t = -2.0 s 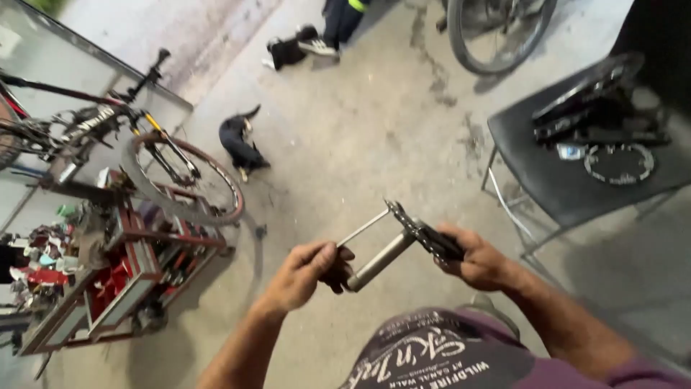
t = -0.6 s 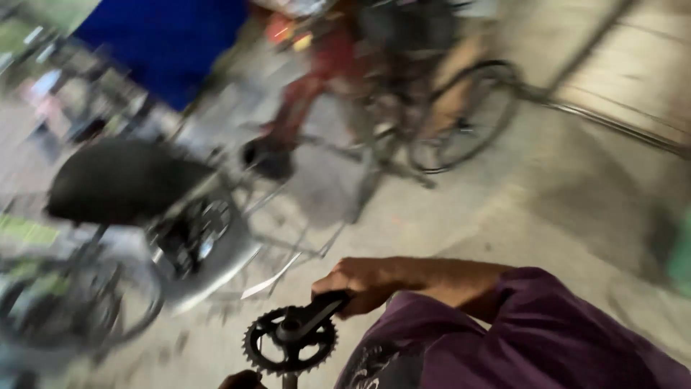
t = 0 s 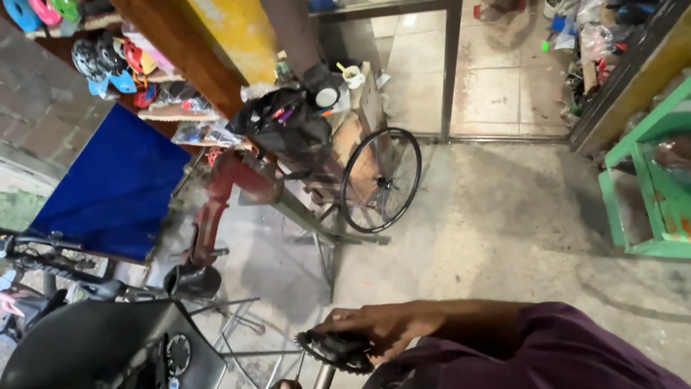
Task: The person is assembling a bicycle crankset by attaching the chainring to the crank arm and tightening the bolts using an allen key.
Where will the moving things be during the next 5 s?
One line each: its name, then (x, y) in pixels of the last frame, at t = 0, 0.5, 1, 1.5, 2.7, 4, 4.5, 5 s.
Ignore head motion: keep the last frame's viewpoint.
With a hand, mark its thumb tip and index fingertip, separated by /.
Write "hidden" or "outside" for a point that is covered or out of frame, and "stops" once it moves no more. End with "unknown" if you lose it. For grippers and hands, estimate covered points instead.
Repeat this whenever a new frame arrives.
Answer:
black crank arm with chainring and steel spindle: (336, 352) (376, 265) (380, 280) (335, 342) (179, 383) (146, 370) (153, 364) (160, 357)
silver L-shaped allen key: hidden (331, 327) (347, 301) (304, 385) outside outside outside outside
right hand: (374, 363)/(316, 329) (412, 239)/(360, 264) (409, 284)/(352, 265) (364, 367)/(302, 333) (203, 388)/(158, 388) (152, 381)/(140, 365) (157, 375)/(151, 355) (165, 369)/(158, 349)

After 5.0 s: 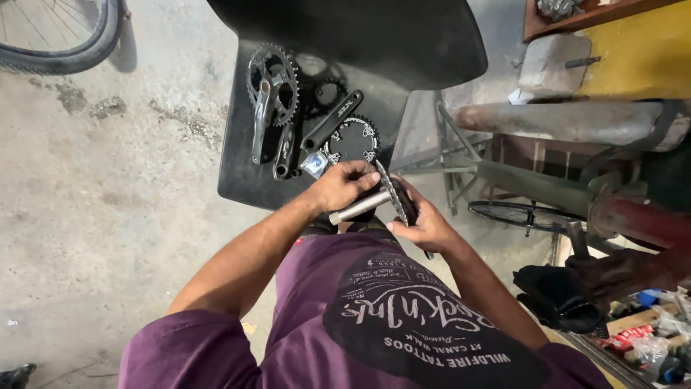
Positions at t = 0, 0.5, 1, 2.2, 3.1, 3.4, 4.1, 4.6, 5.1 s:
black crank arm with chainring and steel spindle: (392, 196) (381, 184) (406, 189) (403, 220) (354, 349) outside outside outside outside
silver L-shaped allen key: (328, 191) (315, 184) (304, 178) (404, 277) outside outside outside outside outside
left hand: (378, 180)/(379, 180) (356, 157)/(358, 157) (307, 185)/(304, 186) (394, 292)/(393, 279) outside outside outside outside outside
right hand: (390, 225)/(392, 175) (377, 212)/(381, 175) (397, 215)/(385, 200) (400, 257)/(393, 246) (365, 367)/(343, 328) outside outside outside outside

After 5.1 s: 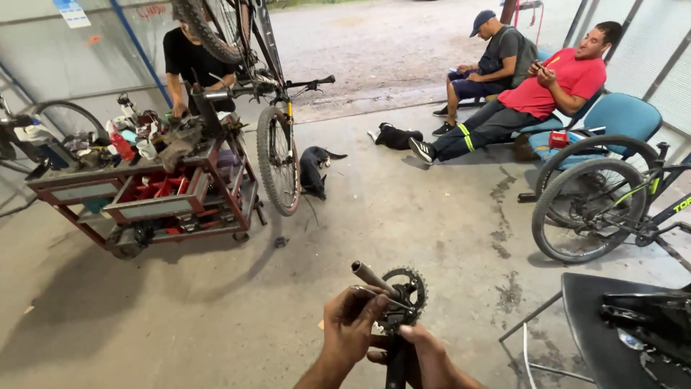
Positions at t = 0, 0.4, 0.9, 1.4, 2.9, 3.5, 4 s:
black crank arm with chainring and steel spindle: (398, 303) (368, 311) (358, 336) (363, 330) (376, 310) (305, 335) (322, 329)
silver L-shaped allen key: (381, 298) (329, 309) (311, 333) (322, 327) (329, 317) (237, 349) (268, 340)
left hand: (386, 298)/(385, 297) (331, 307)/(337, 305) (320, 335)/(316, 334) (341, 334)/(341, 333) (354, 332)/(352, 319) (277, 348)/(272, 344) (306, 340)/(305, 335)
right hand: (400, 325)/(377, 310) (385, 328)/(359, 312) (324, 387)/(340, 349) (375, 342)/(357, 328) (383, 325)/(364, 311) (318, 358)/(303, 346) (340, 341)/(320, 337)

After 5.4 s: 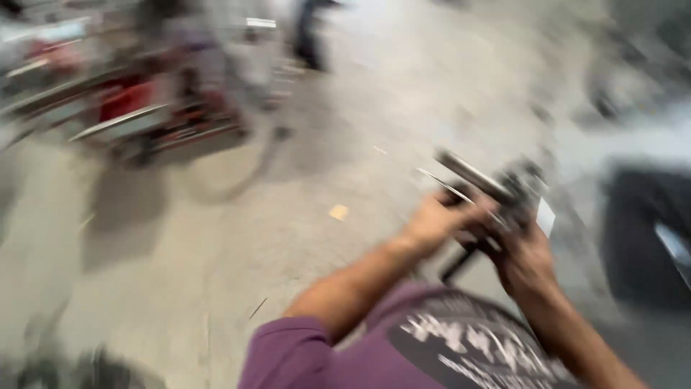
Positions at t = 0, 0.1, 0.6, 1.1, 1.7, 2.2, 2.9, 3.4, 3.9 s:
black crank arm with chainring and steel spindle: (514, 200) (521, 204) (567, 225) (675, 212) outside outside outside (599, 171) (546, 156)
silver L-shaped allen key: (453, 190) (458, 183) (532, 187) (583, 196) (645, 235) (674, 178) outside (639, 126) (564, 146)
left hand: (491, 208)/(482, 204) (504, 205)/(490, 198) (574, 227)/(558, 214) (604, 232)/(594, 227) (659, 268)/(651, 267) (682, 173)/(676, 190) outside (682, 126)/outside (539, 135)/(543, 119)
right hand: (499, 224)/(502, 200) (503, 217)/(515, 191) (556, 238)/(589, 224) (673, 240)/(685, 197) outside outside outside/(678, 203) (597, 203)/(570, 186) (539, 192)/(535, 178)

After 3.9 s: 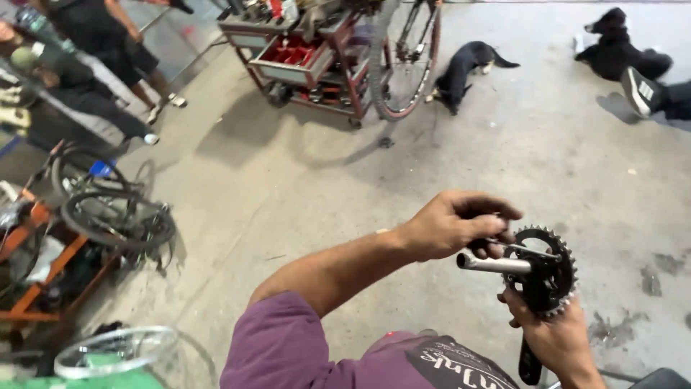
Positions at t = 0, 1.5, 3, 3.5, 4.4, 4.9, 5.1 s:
black crank arm with chainring and steel spindle: (537, 273) (491, 296) (493, 307) (489, 299) (522, 296) (538, 302) (550, 300)
silver L-shaped allen key: (520, 250) (448, 307) (445, 307) (440, 302) (469, 287) (507, 263) hidden
left hand: (505, 226)/(520, 219) (447, 321)/(445, 307) (461, 304)/(459, 308) (463, 293)/(464, 296) (504, 291)/(494, 284) (530, 277)/(526, 277) (546, 272)/(547, 273)
right hand: (508, 297)/(515, 286) (491, 329)/(495, 272) (482, 347)/(492, 283) (482, 337)/(488, 277) (505, 330)/(527, 274) (515, 324)/(550, 286) (521, 316)/(560, 285)

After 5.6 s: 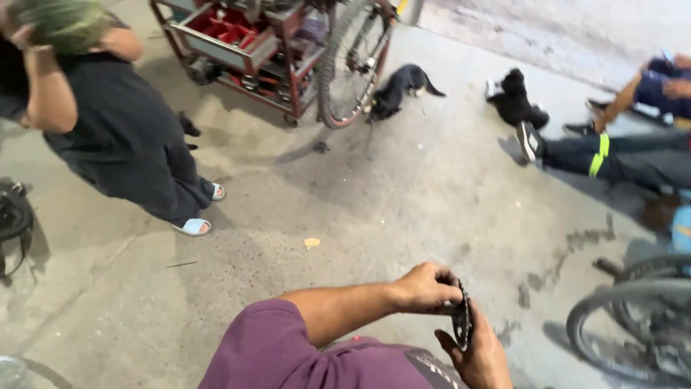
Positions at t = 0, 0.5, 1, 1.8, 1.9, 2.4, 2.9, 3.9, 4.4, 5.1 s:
black crank arm with chainring and steel spindle: (461, 316) (455, 297) (490, 320) (546, 387) outside outside (528, 374) (540, 385) outside outside
silver L-shaped allen key: hidden hidden hidden (486, 355) (493, 359) (517, 356) (546, 353) (500, 345) outside outside
left hand: (459, 297)/(457, 293) (445, 280)/(441, 282) (483, 304)/(479, 303) (546, 369)/(548, 372) (557, 379)/(551, 381) outside (539, 352)/(547, 352) (539, 368)/(523, 369) outside outside
right hand: (440, 336)/(468, 297) (443, 314)/(463, 282) (469, 335)/(499, 305) outside/(562, 374) outside/(577, 386) outside (494, 381)/(538, 359) (511, 387)/(561, 370) outside outside

